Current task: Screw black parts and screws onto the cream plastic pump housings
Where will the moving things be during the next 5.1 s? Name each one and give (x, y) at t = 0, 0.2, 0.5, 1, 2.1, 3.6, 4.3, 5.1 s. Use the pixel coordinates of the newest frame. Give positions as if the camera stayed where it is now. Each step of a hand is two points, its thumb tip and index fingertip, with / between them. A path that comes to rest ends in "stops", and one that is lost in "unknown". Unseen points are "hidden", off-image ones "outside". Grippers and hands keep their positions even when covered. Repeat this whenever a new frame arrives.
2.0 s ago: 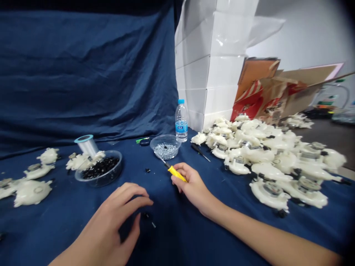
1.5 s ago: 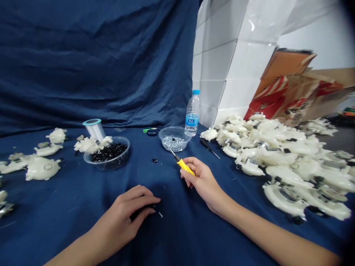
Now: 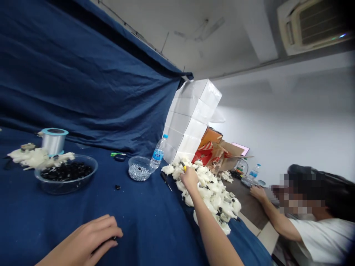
yellow-handled screwdriver: (185, 168) (198, 170) (198, 173) (146, 189) (140, 197) (143, 199) (151, 208) (149, 196)
cream plastic pump housing: hidden (187, 177) (183, 176) (129, 215) (119, 222) (120, 236) (121, 239) (122, 239)
small black plastic part: (115, 237) (116, 239) (116, 235) (100, 200) (101, 209) (106, 217) (114, 218) (104, 234)
small silver screw: hidden hidden hidden hidden hidden (111, 219) (121, 220) (130, 205)
left hand: (115, 237)/(124, 242) (114, 237)/(122, 244) (112, 235)/(123, 241) (104, 202)/(107, 197) (107, 207)/(110, 204) (109, 219)/(119, 206) (120, 223)/(112, 218) (107, 231)/(113, 228)
right hand: (181, 169)/(184, 167) (186, 166)/(188, 165) (185, 168)/(183, 166) (132, 195)/(133, 197) (124, 203)/(135, 201) (118, 224)/(126, 210) (122, 217)/(144, 218) (129, 203)/(144, 206)

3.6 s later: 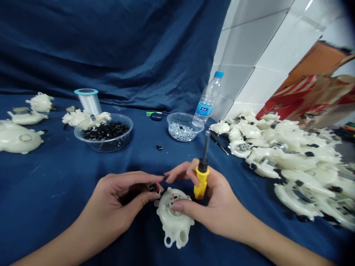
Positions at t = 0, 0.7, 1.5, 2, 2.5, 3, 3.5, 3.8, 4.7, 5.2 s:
yellow-handled screwdriver: (202, 173) (226, 196) (214, 170) (212, 170) (211, 169) (198, 170) (192, 166) (180, 164) (178, 173) (177, 171)
cream plastic pump housing: (175, 216) (178, 225) (178, 216) (178, 216) (178, 216) (182, 222) (183, 226) (183, 226) (184, 231) (184, 230)
small black plastic part: (153, 188) (163, 194) (155, 204) (156, 206) (156, 208) (157, 211) (158, 212) (157, 208) (155, 212) hidden
small silver screw: (159, 191) (174, 200) (182, 178) (181, 178) (181, 177) (173, 185) (172, 195) (161, 199) (156, 216) (159, 210)
left hand: (156, 193)/(166, 179) (172, 205)/(160, 198) (157, 203)/(164, 202) (157, 200)/(167, 206) (155, 211)/(169, 207) (159, 212)/(168, 211) (159, 214)/(173, 214) (161, 217)/(155, 195) (162, 221)/(157, 213) (163, 218)/(161, 212)
right hand: (170, 205)/(178, 186) (175, 199)/(214, 209) (181, 177)/(206, 183) (179, 177)/(205, 182) (178, 177)/(203, 180) (170, 189)/(196, 181) (168, 205)/(194, 174) (157, 215)/(182, 177) (152, 224)/(183, 186) (153, 228)/(183, 186)

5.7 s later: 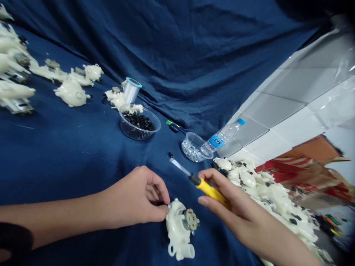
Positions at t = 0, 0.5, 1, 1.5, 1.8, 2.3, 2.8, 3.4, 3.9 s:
yellow-handled screwdriver: (205, 187) (223, 184) (214, 189) (212, 194) (213, 195) (214, 199) (214, 198) (215, 201) (215, 201)
right hand: (198, 192)/(195, 183) (235, 184)/(231, 174) (217, 182)/(217, 176) (216, 197)/(240, 165) (226, 197)/(245, 172) (219, 197)/(246, 174) (223, 198)/(249, 172) (225, 196)/(247, 168) (228, 200)/(246, 169)

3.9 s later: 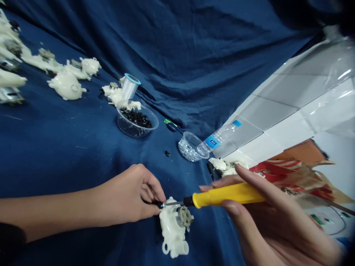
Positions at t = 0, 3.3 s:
yellow-handled screwdriver: (211, 197) (216, 208)
right hand: (223, 197)/(243, 166) (224, 210)/(239, 187)

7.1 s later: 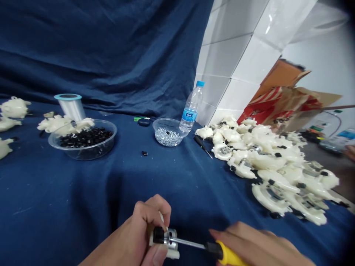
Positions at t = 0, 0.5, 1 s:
cream plastic pump housing: (166, 241) (166, 242) (144, 228)
small black plastic part: (159, 235) (158, 238) (135, 209)
left hand: (157, 237)/(161, 233) (165, 234)/(162, 236) (137, 203)/(146, 213)

